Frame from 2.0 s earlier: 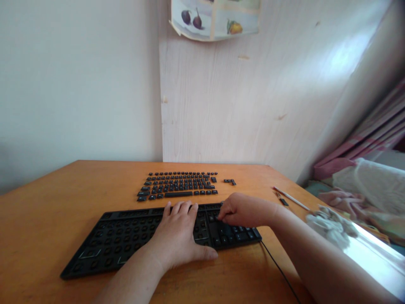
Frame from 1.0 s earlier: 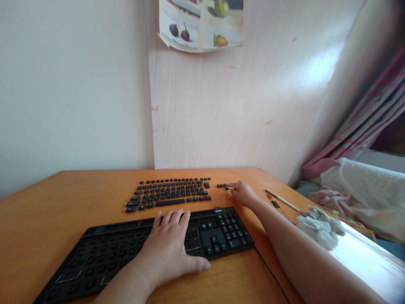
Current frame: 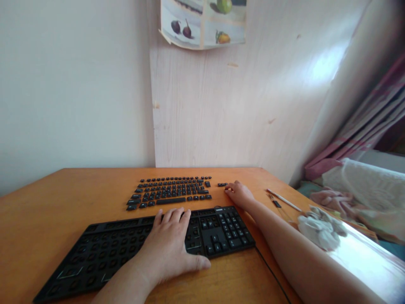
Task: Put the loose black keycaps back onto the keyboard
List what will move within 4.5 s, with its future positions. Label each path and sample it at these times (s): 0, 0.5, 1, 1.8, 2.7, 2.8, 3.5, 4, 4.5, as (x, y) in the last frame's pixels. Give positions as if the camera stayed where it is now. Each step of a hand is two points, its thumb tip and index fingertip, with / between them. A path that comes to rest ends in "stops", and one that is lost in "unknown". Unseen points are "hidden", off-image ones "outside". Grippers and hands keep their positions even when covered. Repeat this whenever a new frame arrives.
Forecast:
small black keycap: (227, 191) (227, 192) (225, 192) (216, 216) (216, 223) stops
right hand: (228, 191)/(226, 190) (231, 192)/(228, 191) (228, 193)/(227, 191) (223, 218)/(220, 217) (222, 226)/(220, 225) stops

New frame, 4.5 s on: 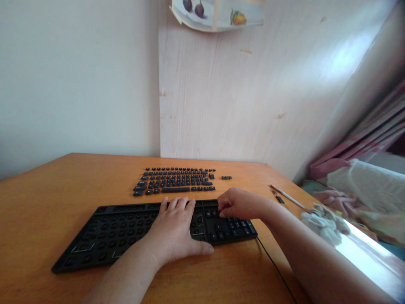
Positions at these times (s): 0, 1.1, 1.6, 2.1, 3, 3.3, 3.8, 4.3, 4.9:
small black keycap: (223, 177) (223, 177) (223, 177) (223, 177) (223, 177) (223, 177) (223, 179) (223, 181) (208, 206)
right hand: (225, 216)/(225, 216) (232, 216)/(224, 223) (233, 218)/(228, 225) (230, 201)/(224, 203) (226, 177)/(224, 175) (225, 177)/(223, 176) (225, 179)/(224, 180) (225, 182)/(225, 182) (212, 208)/(210, 207)

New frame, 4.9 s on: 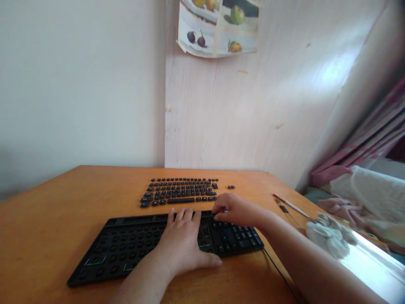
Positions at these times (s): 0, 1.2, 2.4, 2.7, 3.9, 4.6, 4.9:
right hand: (218, 219)/(216, 218) (215, 220)/(218, 223) (218, 215)/(219, 220) (222, 221)/(220, 227) (233, 187)/(228, 188) (233, 188)/(230, 185) (231, 189)/(229, 189)

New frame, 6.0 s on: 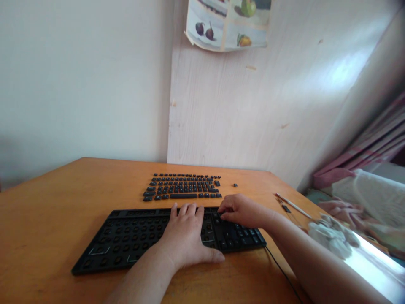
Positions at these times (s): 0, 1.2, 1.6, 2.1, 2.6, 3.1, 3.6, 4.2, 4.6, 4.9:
right hand: (225, 218)/(221, 218) (226, 216)/(221, 218) (225, 217)/(221, 218) (224, 216)/(221, 219) (225, 216)/(220, 218) (229, 217)/(223, 222) (230, 216)/(223, 221) (245, 184)/(242, 185) (239, 186)/(236, 182) (237, 186)/(234, 186)

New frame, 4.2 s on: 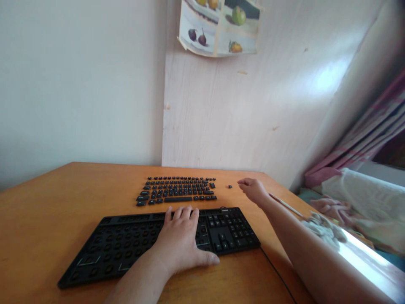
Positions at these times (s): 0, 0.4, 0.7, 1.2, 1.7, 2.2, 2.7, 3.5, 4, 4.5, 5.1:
small black keycap: (230, 187) (230, 187) (230, 186) (229, 191) (223, 216) stops
right hand: (240, 186)/(236, 187) (234, 187)/(231, 184) (232, 188)/(229, 187) (231, 194)/(229, 194) (226, 219)/(222, 217) (226, 218)/(222, 221) (225, 218)/(222, 220) (225, 218)/(222, 219) (225, 218)/(223, 220) (224, 215)/(223, 216) (224, 214)/(224, 216)

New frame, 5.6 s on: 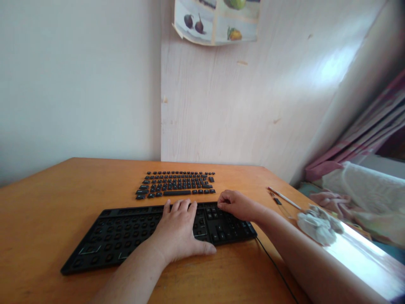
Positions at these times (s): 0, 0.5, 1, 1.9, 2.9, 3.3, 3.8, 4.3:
right hand: (221, 207)/(222, 209) (221, 206)/(221, 208) (221, 207)/(221, 208) (237, 193)/(238, 197) stops

